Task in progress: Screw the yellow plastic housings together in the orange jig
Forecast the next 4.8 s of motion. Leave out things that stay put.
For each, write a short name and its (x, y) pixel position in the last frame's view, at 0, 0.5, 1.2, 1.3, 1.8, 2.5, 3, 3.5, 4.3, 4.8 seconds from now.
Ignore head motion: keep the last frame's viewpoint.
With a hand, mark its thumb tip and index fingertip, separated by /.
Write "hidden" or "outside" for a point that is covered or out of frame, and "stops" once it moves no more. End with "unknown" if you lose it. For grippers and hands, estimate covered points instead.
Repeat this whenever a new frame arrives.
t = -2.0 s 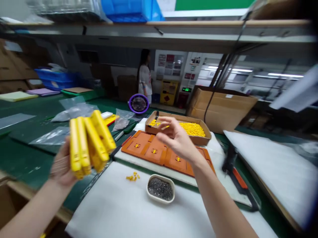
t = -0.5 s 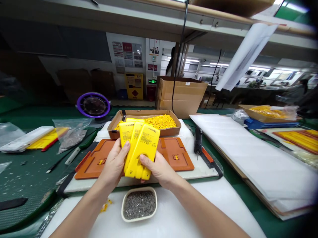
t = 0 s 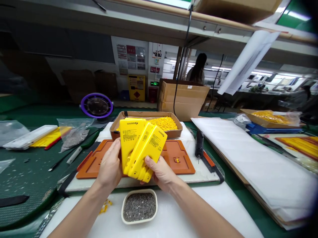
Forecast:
yellow plastic housing: (155, 152) (172, 137) (161, 146) (152, 152) (148, 154) (176, 153) stops
yellow plastic housing: (145, 149) (168, 130) (152, 141) (143, 149) (144, 165) (142, 160) (144, 162) (155, 154) stops
yellow plastic housing: (139, 148) (163, 122) (146, 139) (138, 146) (138, 160) (134, 158) (136, 159) (124, 150) (133, 151) (126, 155)
yellow plastic housing: (130, 139) (120, 138) (125, 141) (130, 141) (133, 162) (125, 156) (128, 157) (112, 149) (114, 146) (92, 143)
left hand: (124, 140)/(127, 137) (110, 137)/(112, 136) (117, 140)/(118, 136) (124, 142)/(125, 137) (137, 149)/(144, 149) (128, 146)/(129, 142) (132, 149)/(135, 146) (112, 145)/(116, 139) (107, 140)/(115, 136) (93, 140)/(95, 137)
right hand: (146, 158)/(139, 156) (171, 139)/(161, 138) (154, 154)/(149, 148) (152, 156)/(142, 153) (153, 148)/(150, 169) (175, 152)/(180, 142) (157, 152)/(155, 139) (162, 151)/(157, 150) (144, 162)/(139, 155) (136, 171)/(134, 163)

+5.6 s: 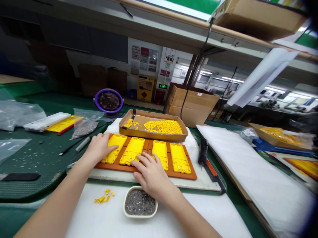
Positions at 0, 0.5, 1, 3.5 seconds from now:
yellow plastic housing: (133, 151) (133, 151) (119, 140) (130, 152)
left hand: (119, 146)/(111, 135) (131, 149)/(124, 153) (122, 139)/(122, 145) unknown
right hand: (135, 173)/(131, 163) (135, 171)/(133, 164) (135, 166)/(133, 157) unknown

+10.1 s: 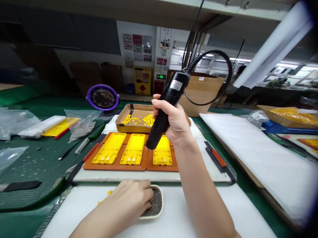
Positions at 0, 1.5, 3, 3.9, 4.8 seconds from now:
black electric screwdriver: (167, 110) (168, 112) (111, 119) (76, 118) (162, 109)
left hand: (148, 200)/(145, 208) (137, 161)/(136, 164) (146, 201)/(147, 203) (147, 201)/(151, 199) (131, 159)/(129, 165)
right hand: (156, 100)/(156, 97) (163, 95)/(163, 95) (96, 109)/(105, 111) (53, 129)/(66, 123) (158, 92)/(160, 95)

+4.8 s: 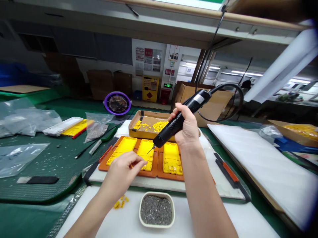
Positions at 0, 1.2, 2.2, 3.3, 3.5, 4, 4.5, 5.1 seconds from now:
black electric screwdriver: (181, 119) (174, 121) (136, 126) (154, 129) (175, 120) (174, 121) (171, 123) (179, 121)
left hand: (146, 164)/(144, 170) (143, 160)/(141, 164) (162, 205)/(162, 209) (158, 185)/(154, 190) (148, 166)/(143, 172) (149, 165)/(144, 170) (151, 167)/(147, 172) (150, 164)/(146, 169)
right hand: (178, 104)/(178, 107) (167, 107)/(167, 108) (126, 118)/(130, 118) (148, 116)/(150, 118) (170, 107)/(170, 110) (169, 107)/(168, 111) (162, 111)/(162, 112) (175, 104)/(176, 109)

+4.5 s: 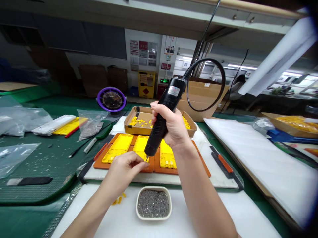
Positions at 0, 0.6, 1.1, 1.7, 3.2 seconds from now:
black electric screwdriver: (165, 117) (173, 115) (165, 116) (153, 121) (171, 118)
left hand: (147, 163)/(143, 168) (145, 160)/(142, 165) (133, 146)/(132, 148) (122, 145)/(123, 141) (142, 156)/(139, 155)
right hand: (155, 104)/(156, 107) (169, 98)/(170, 103) (155, 105)/(156, 108) (142, 112)/(144, 114) (169, 102)/(171, 108)

